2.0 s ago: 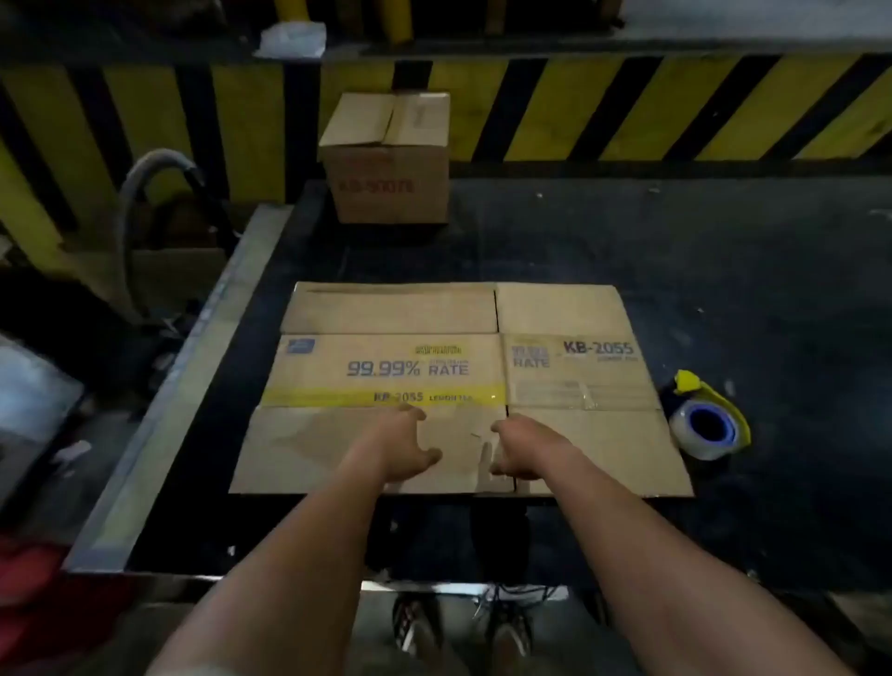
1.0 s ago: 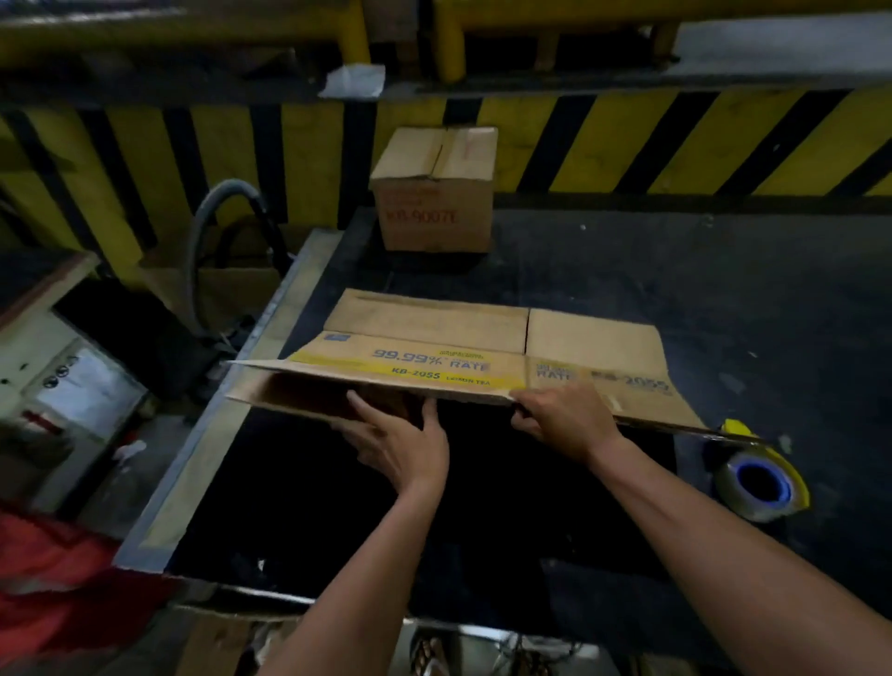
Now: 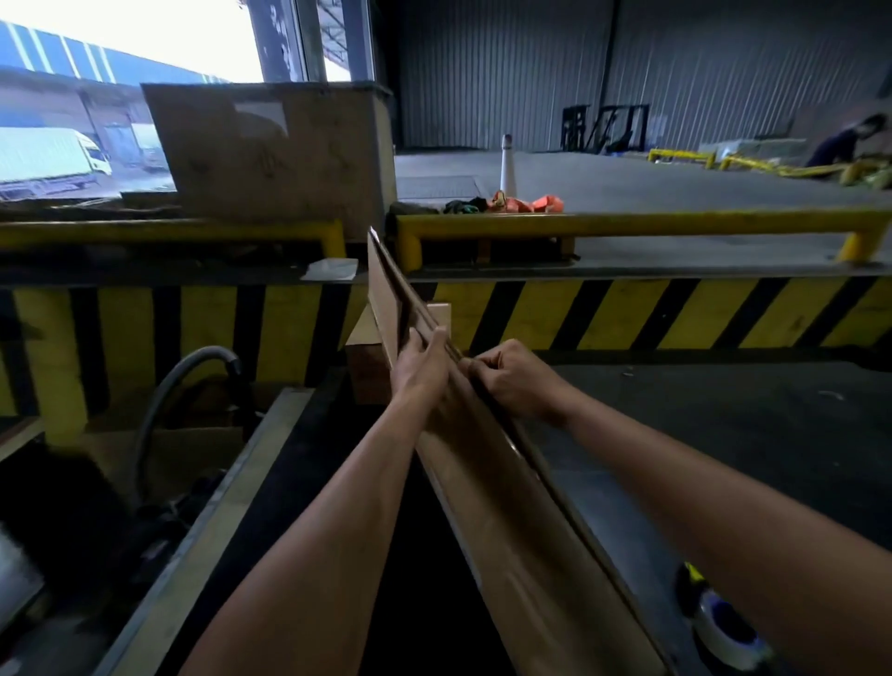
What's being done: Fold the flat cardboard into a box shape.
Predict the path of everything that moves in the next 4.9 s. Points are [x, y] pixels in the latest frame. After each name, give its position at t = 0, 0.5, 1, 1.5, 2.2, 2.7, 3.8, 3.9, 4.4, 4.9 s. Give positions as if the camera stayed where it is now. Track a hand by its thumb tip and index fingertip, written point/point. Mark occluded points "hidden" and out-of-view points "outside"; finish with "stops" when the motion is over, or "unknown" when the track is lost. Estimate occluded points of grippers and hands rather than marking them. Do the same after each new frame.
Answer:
large KB-2055 cardboard box: [481, 467] [472, 472] [489, 461] [449, 462] [455, 451] [471, 460] [450, 454] [445, 455] [470, 458] [466, 460]
left hand: [441, 321]/[422, 329] [456, 372]/[432, 366] [433, 401]/[407, 365] [372, 355]/[372, 332] [377, 381]/[379, 358] [383, 367]/[371, 328] [361, 381]/[344, 326] [359, 383]/[344, 328] [377, 371]/[370, 324] [358, 387]/[347, 331]
right hand: [461, 359]/[461, 394] [473, 388]/[471, 415] [514, 371]/[497, 349] [545, 386]/[542, 331] [540, 365]/[534, 310] [571, 387]/[559, 326] [547, 379]/[543, 323] [543, 388]/[540, 329] [568, 393]/[557, 328] [562, 379]/[556, 325]

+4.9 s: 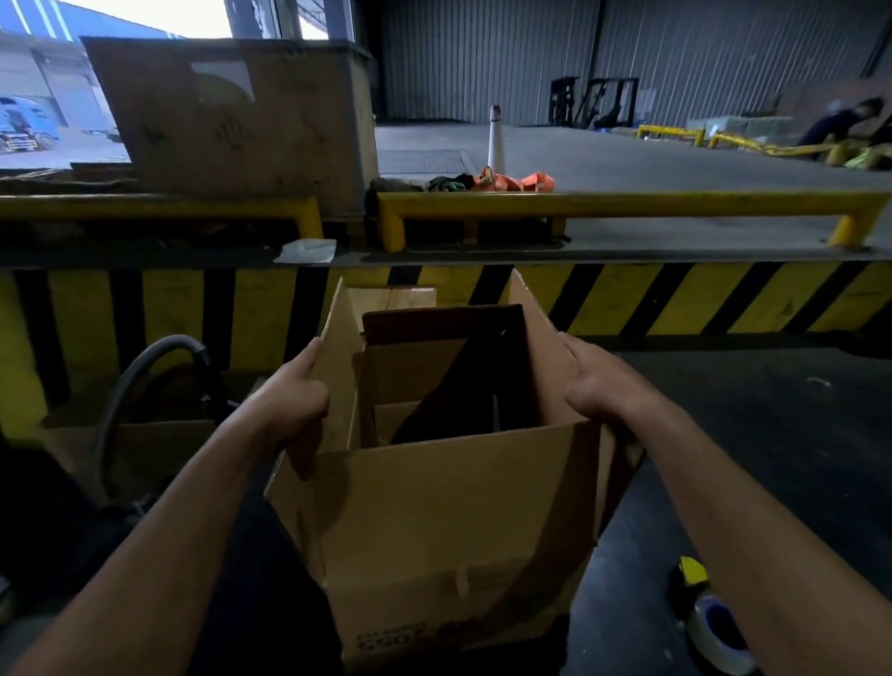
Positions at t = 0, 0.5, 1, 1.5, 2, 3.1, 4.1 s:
large KB-2055 cardboard box: [453, 474] [442, 479] [443, 476] [440, 463] [437, 468] [449, 477] [477, 468]
left hand: [329, 397]/[316, 330] [335, 399]/[338, 340] [358, 385]/[366, 333] [349, 380]/[357, 316] [354, 379]/[354, 312] [415, 383]/[408, 388] [434, 360]/[411, 341]
right hand: [561, 385]/[554, 323] [467, 509]/[480, 450] [428, 391]/[449, 350] [421, 333]/[437, 331] [426, 391]/[434, 372] [484, 409]/[476, 439] [492, 500]/[629, 503]

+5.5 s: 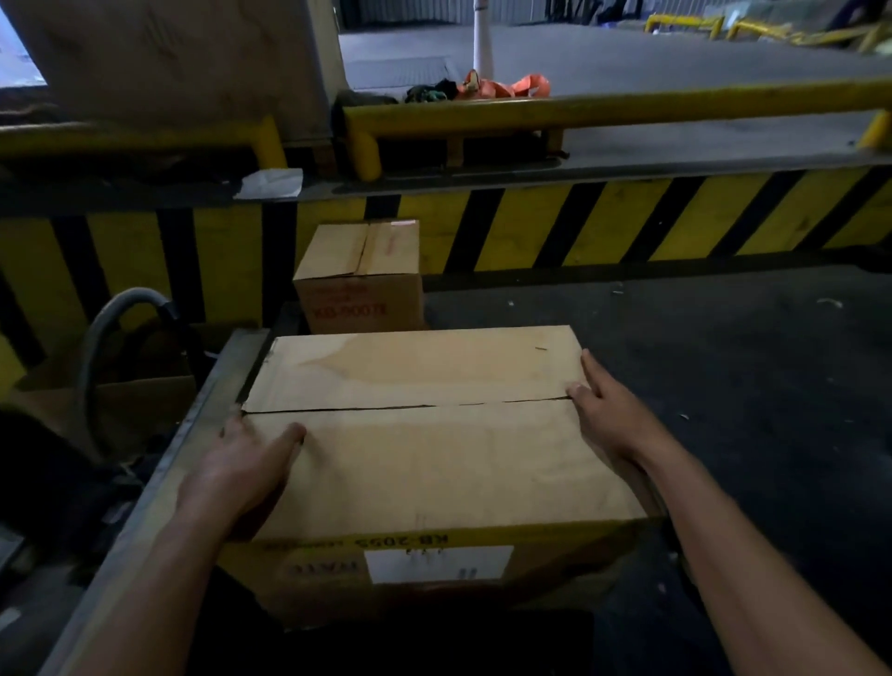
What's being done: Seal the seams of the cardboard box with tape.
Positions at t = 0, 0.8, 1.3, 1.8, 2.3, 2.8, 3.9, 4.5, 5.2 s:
large KB-2055 cardboard box: [439, 453] [408, 457] [451, 462] [425, 465] [428, 467] [415, 471] [402, 443] stops
yellow and blue tape dispenser: [710, 553] [710, 553] [715, 559] [730, 510] [561, 369] [307, 383] [242, 369] [253, 380] [263, 376]
left hand: [299, 423]/[233, 405] [595, 432]/[565, 383] [594, 434]/[570, 384] [592, 430]/[565, 381] [419, 412]/[416, 382] [274, 424]/[274, 394] [258, 374]/[273, 372] [220, 383]/[226, 380] [226, 397]/[233, 395]
right hand: [572, 379]/[583, 346] [621, 406]/[605, 403] [726, 576]/[745, 548] [738, 504]/[738, 481] [552, 353]/[569, 301] [328, 373]/[342, 322] [293, 379]/[292, 314] [294, 380]/[295, 329] [298, 385]/[297, 338]

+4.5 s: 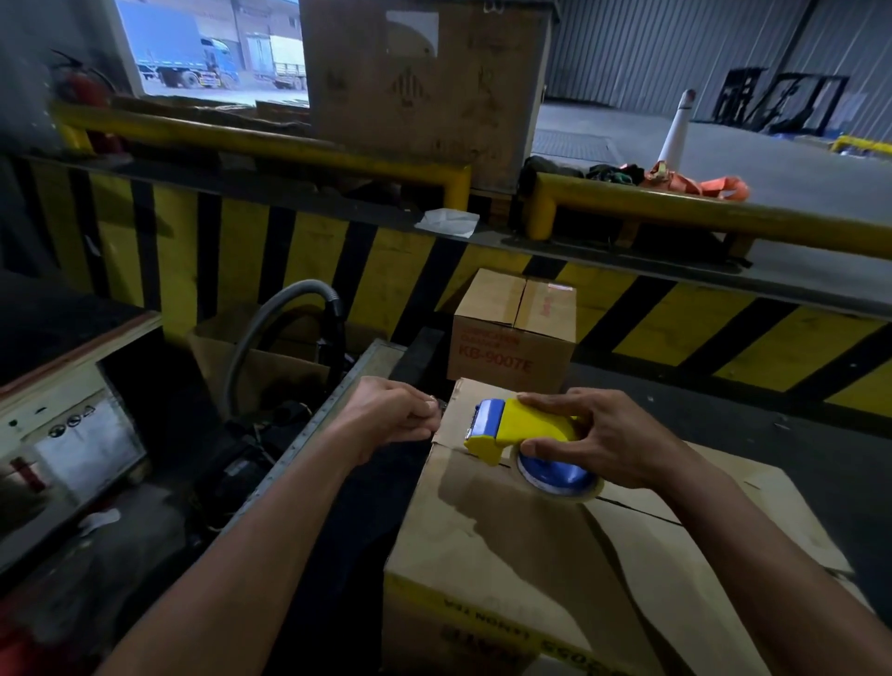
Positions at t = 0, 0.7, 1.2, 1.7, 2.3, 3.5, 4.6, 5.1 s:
large KB-2055 cardboard box: [599, 544] [599, 544] [599, 544] [599, 544] [599, 544] [602, 552] [615, 573] [647, 590]
yellow and blue tape dispenser: [537, 442] [545, 440] [577, 450] [571, 451] [565, 455] [566, 460] [587, 471] [657, 513]
left hand: [429, 409]/[432, 406] [424, 421]/[430, 422] [423, 423]/[425, 425] [426, 422]/[425, 426] [436, 438]/[432, 441] [476, 459]/[474, 419] [492, 477]/[490, 432] [511, 486]/[507, 436]
right hand: [529, 441]/[521, 385] [534, 448]/[517, 392] [560, 455]/[542, 401] [558, 456]/[539, 401] [555, 455]/[538, 405] [554, 463]/[538, 406] [579, 474]/[559, 426] [623, 507]/[601, 454]

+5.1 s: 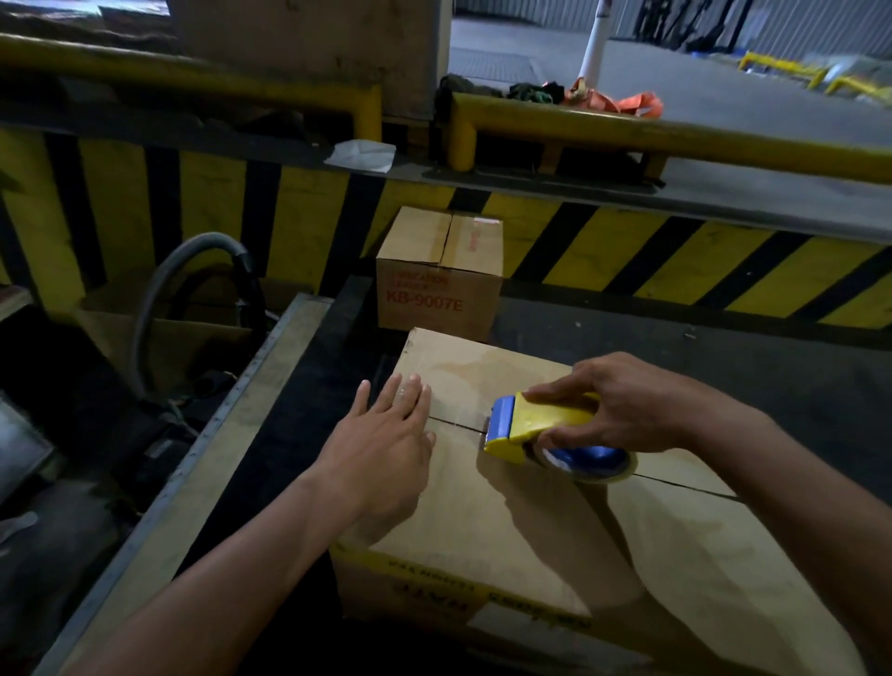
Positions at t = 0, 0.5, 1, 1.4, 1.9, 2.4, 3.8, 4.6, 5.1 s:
large KB-2055 cardboard box: [564, 502] [577, 505] [576, 507] [575, 503] [591, 507] [593, 510] [592, 500] [587, 491] [590, 490]
yellow and blue tape dispenser: [557, 433] [564, 434] [616, 455] [642, 451] [692, 473] [731, 471] [802, 495] [864, 508] outside
left hand: [432, 426]/[427, 377] [484, 452]/[468, 395] [507, 458]/[504, 401] [539, 474]/[520, 416] [555, 476]/[547, 420] [613, 490]/[586, 434] [703, 517]/[676, 459] [768, 529]/[738, 466] [771, 534]/[729, 470]
right hand: [537, 431]/[518, 382] [545, 431]/[525, 381] [596, 448]/[572, 398] [627, 446]/[592, 394] [668, 464]/[629, 414] [712, 463]/[664, 409] [786, 492]/[730, 433] [847, 505]/[791, 444] outside/[840, 448]

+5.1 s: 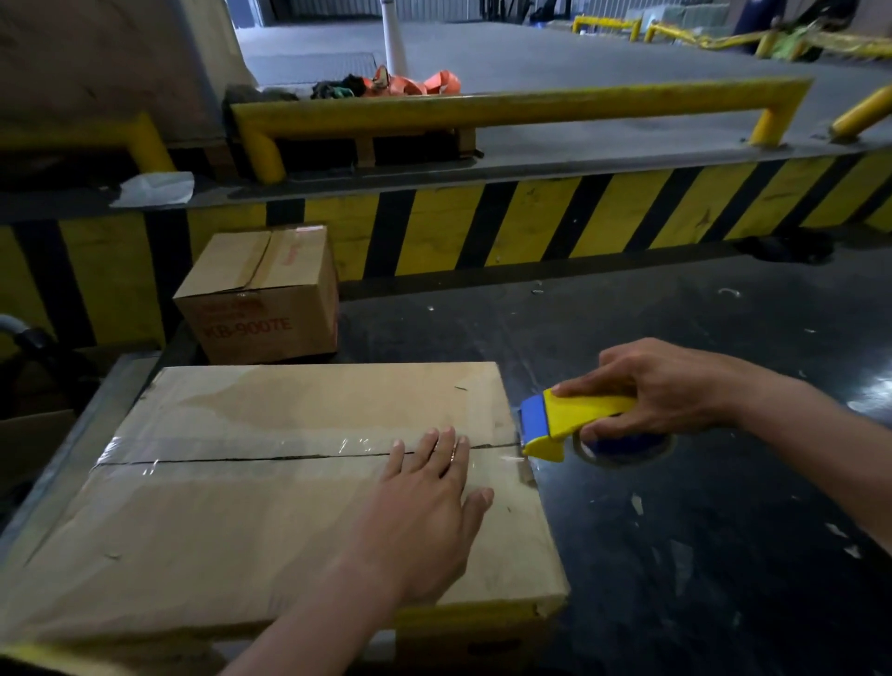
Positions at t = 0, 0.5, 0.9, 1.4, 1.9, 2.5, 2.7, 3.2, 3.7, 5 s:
large KB-2055 cardboard box: [300, 502] [305, 497] [302, 488] [292, 488] [291, 542] [290, 545] [281, 550] [263, 561] [265, 567] [286, 542]
yellow and blue tape dispenser: [591, 424] [588, 436] [579, 446] [559, 449] [518, 496] [519, 519] [513, 493] [437, 519] [450, 489] [434, 469]
left hand: [486, 487]/[468, 430] [528, 471]/[511, 414] [514, 472]/[503, 421] [488, 486]/[488, 444] [448, 534]/[453, 487] [455, 533]/[455, 483] [449, 534]/[442, 478] [383, 536]/[388, 480] [384, 478]/[394, 482] [413, 441]/[421, 444]
right hand: [581, 429]/[544, 381] [574, 438]/[544, 389] [567, 442]/[538, 404] [538, 440]/[515, 423] [508, 503]/[485, 464] [497, 518]/[491, 488] [491, 483]/[502, 462] [416, 507]/[448, 475] [432, 500]/[463, 456] [418, 487]/[453, 440]

